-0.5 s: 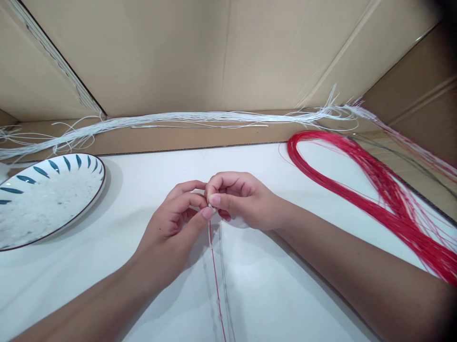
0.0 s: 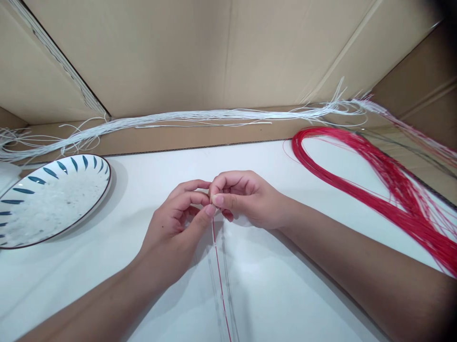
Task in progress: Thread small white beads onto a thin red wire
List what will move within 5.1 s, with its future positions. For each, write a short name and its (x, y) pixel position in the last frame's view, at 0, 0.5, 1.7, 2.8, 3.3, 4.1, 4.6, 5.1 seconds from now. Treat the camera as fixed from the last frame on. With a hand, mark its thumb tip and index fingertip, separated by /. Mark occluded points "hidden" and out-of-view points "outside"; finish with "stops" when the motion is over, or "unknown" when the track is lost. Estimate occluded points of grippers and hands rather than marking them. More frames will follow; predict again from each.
thin red and white wire strand: (219, 268) (212, 259) (212, 262) (207, 268) (207, 269) stops
small white bead: hidden hidden hidden (211, 195) (210, 201) (207, 203) stops
left hand: (217, 202)/(219, 213) (213, 233)/(212, 240) (211, 203)/(210, 213) (212, 207)/(207, 222) stops
right hand: (208, 203)/(216, 205) (214, 182)/(221, 188) (227, 187)/(217, 189) (212, 193)/(208, 193) (208, 199)/(212, 197) (205, 200)/(204, 202) stops

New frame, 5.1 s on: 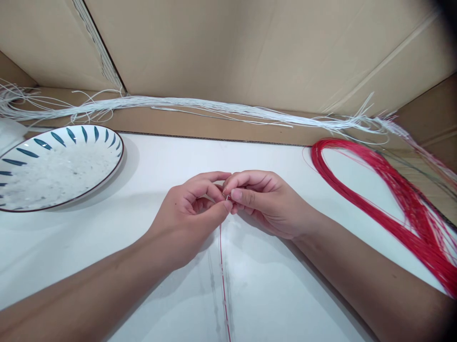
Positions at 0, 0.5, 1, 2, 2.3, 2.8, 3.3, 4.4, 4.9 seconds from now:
thin red and white wire strand: (222, 268) (221, 269) (220, 271) (218, 273) (223, 273) (223, 273) (233, 272) (238, 271) (235, 268)
left hand: (234, 201)/(228, 217) (235, 204)/(230, 216) (233, 207)/(228, 219) (234, 209)/(227, 226) (235, 205)/(228, 219) (236, 206)/(230, 219) (242, 200)/(237, 214) (236, 210)/(239, 202) (238, 198)/(235, 209)
right hand: (229, 192)/(227, 196) (228, 197)/(233, 183) (230, 197)/(232, 183) (228, 210)/(235, 190) (233, 199)/(233, 183) (230, 205)/(236, 183) (235, 204)/(236, 182) (234, 187)/(240, 197) (236, 188)/(237, 194)

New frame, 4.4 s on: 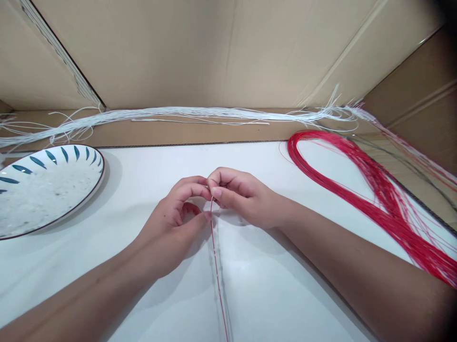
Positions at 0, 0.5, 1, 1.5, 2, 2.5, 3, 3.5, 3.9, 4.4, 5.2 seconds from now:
thin red and white wire strand: (216, 266) (212, 264) (210, 264) (208, 261) (203, 262) (204, 265) (204, 267) stops
small white bead: hidden hidden hidden (213, 192) (208, 194) (208, 198) stops
left hand: (214, 211)/(217, 202) (213, 199)/(212, 210) (208, 198)/(204, 209) (213, 203)/(206, 216) (210, 206)/(202, 220) (212, 209)/(204, 221) (211, 208)/(203, 221) (211, 208)/(203, 221) (211, 207)/(202, 222) (213, 205)/(207, 218) (215, 206)/(207, 220)
right hand: (207, 190)/(217, 198) (207, 191)/(213, 196) (230, 202)/(217, 204) (212, 191)/(216, 189) (208, 194)/(207, 192) (209, 197)/(209, 193) (209, 201)/(210, 196) (208, 201)/(207, 197) (207, 204)/(205, 199) (208, 200)/(207, 194) (208, 201)/(209, 194)

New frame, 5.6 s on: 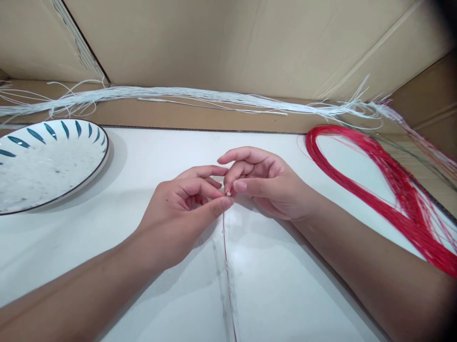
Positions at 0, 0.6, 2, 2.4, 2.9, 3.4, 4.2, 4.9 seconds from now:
small white bead: hidden hidden hidden hidden (227, 175) (229, 182) (232, 184) (229, 188)
left hand: (234, 196)/(228, 211) (235, 196)/(228, 209) (224, 188)/(220, 202) (222, 190)/(218, 202) (222, 190)/(218, 204) (228, 197)/(222, 213) (232, 203)/(226, 215) (231, 203)/(224, 215)
right hand: (231, 186)/(223, 165) (226, 189)/(226, 189) (245, 173)/(235, 173) (232, 178)/(221, 182) (229, 174)/(227, 178) (229, 182)/(227, 181) (232, 183)/(232, 181) (228, 189)/(233, 185)

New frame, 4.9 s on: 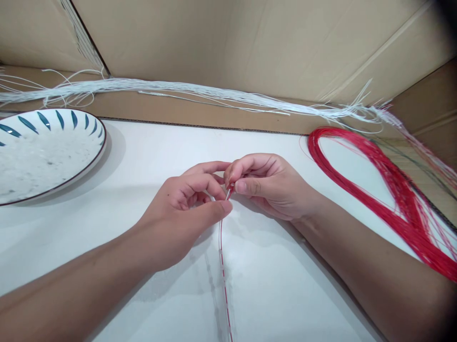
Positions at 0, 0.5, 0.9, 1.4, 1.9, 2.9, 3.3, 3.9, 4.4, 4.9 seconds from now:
thin red and white wire strand: (223, 264) (220, 263) (220, 263) (220, 264) (221, 264) (227, 261) (240, 260) (232, 273) (231, 287) (224, 262)
left hand: (233, 201)/(225, 213) (230, 199)/(223, 214) (231, 200)/(225, 213) (231, 199)/(226, 213) (230, 198)/(225, 213) (231, 186)/(223, 206) (236, 194)/(231, 199) (238, 191)/(223, 213) (233, 190)/(222, 209) (228, 187)/(219, 209)
right hand: (231, 186)/(236, 183) (228, 190)/(233, 183) (227, 189)/(233, 183) (229, 190)/(233, 183) (228, 189)/(231, 185) (231, 190)/(233, 193) (230, 188)/(233, 188) (244, 181)/(235, 168) (304, 246)/(303, 249) (232, 170)/(238, 168)

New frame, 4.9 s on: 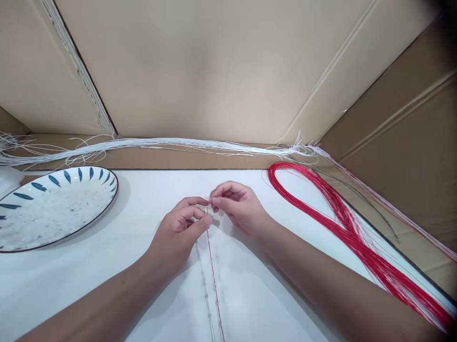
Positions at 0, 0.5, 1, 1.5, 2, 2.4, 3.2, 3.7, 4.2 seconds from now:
thin red and white wire strand: (213, 272) (212, 253) stops
small white bead: (211, 201) (211, 205) (210, 209) (210, 211) (210, 212) (209, 211) (210, 211) (209, 212) (212, 214)
right hand: (213, 204)/(218, 202) (211, 205)/(212, 203) (211, 211)/(213, 207) (211, 213)/(215, 207) stops

